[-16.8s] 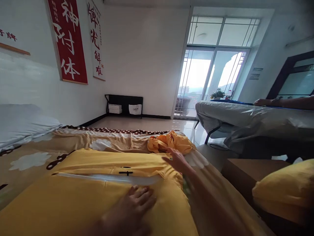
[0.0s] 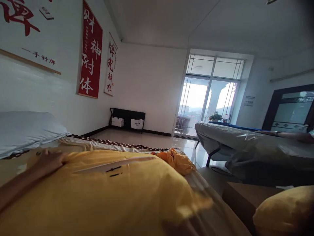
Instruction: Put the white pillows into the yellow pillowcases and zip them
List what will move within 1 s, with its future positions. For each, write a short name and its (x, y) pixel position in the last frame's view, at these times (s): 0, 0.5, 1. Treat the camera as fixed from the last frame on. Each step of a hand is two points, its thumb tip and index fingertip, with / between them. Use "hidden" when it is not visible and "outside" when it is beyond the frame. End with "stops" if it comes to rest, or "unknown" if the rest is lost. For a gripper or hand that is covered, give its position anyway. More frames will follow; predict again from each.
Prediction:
yellow pillowcase with white pillow inside: (108, 193) (108, 198) (105, 199)
left hand: (70, 157)/(76, 155) (131, 212)/(138, 208) (150, 221)/(160, 202)

